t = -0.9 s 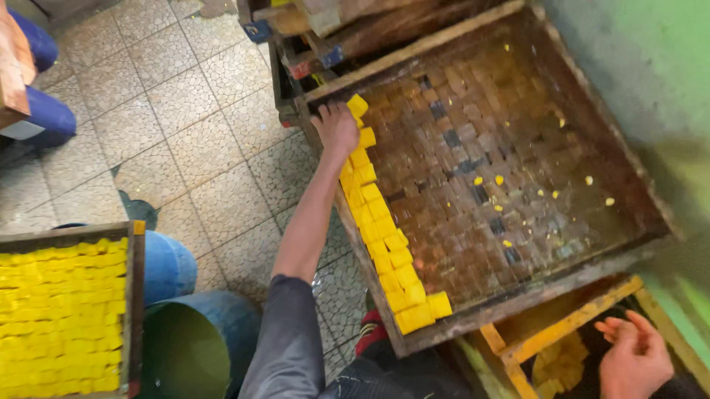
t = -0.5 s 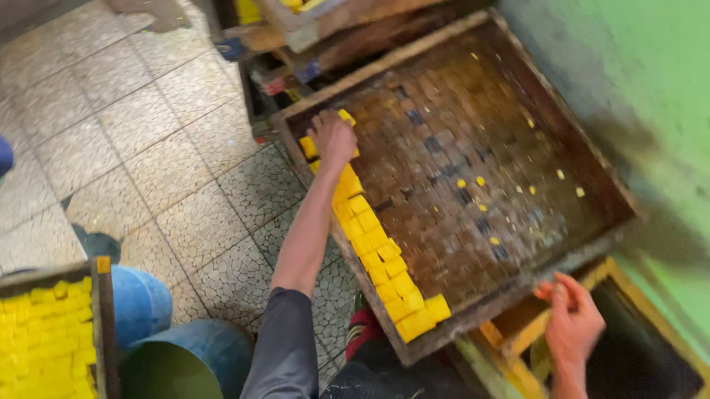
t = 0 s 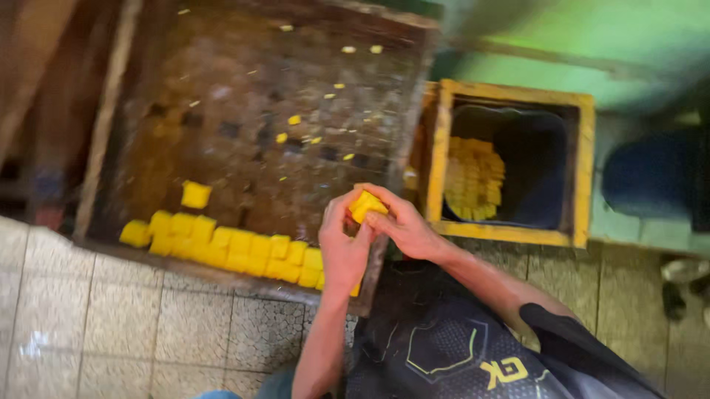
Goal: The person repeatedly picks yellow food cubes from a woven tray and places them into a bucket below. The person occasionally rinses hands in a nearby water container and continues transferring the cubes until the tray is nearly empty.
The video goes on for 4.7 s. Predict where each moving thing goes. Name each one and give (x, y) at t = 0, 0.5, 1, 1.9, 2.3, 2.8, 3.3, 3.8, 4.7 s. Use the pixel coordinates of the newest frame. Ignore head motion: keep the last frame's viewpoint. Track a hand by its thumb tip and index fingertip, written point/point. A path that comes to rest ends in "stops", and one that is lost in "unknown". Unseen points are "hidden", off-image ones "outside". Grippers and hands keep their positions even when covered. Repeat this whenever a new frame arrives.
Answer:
small bunch of yellow tofu cubes: (367, 206) (453, 158) hidden hidden hidden hidden hidden hidden hidden
stack of yellow tofu cubes: hidden hidden hidden (242, 241) (236, 268) (237, 271) (242, 265) (238, 277) (235, 278)
yellow tofu cube: (135, 233) (135, 233) (135, 233) (135, 233) (135, 233) (135, 233) (151, 216) hidden hidden
left hand: (372, 216)/(355, 187) (347, 245)/(334, 224) (321, 278)/(310, 266) (245, 237)/(230, 241) (242, 266)/(225, 268) (214, 284)/(214, 272) (223, 274)/(220, 257) (221, 287)/(209, 271) (217, 296)/(216, 263)
right hand: (373, 214)/(363, 185) (442, 161)/(448, 151) (419, 162)/(416, 152) (178, 211)/(155, 200) (185, 214)/(169, 209) (157, 253)/(142, 248) (155, 222)/(139, 217) (172, 225)/(162, 215) (241, 270)/(206, 268)

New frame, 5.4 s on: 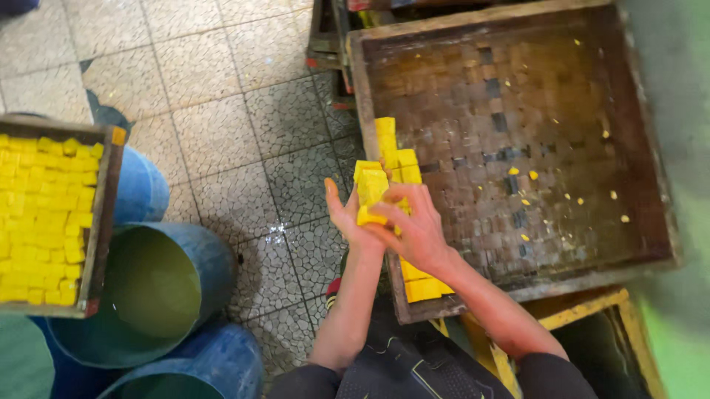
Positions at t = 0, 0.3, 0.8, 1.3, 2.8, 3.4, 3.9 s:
stack of yellow tofu cubes: (372, 194) (404, 216) (520, 299) hidden hidden hidden hidden
handful of yellow tofu cubes: hidden hidden hidden hidden (400, 155) (410, 180) (428, 228)
left hand: (326, 184)/(372, 165) (370, 185)/(402, 176) (460, 211)/(470, 204) (424, 233)/(424, 226) (378, 133)/(380, 117) (389, 136)/(390, 112) (407, 204)/(421, 204)
right hand: (378, 225)/(387, 203) (409, 224)/(448, 172) (536, 301)/(522, 275) (497, 326)/(520, 333) (407, 160)/(410, 144) (411, 192)/(417, 169) (428, 249)/(461, 213)

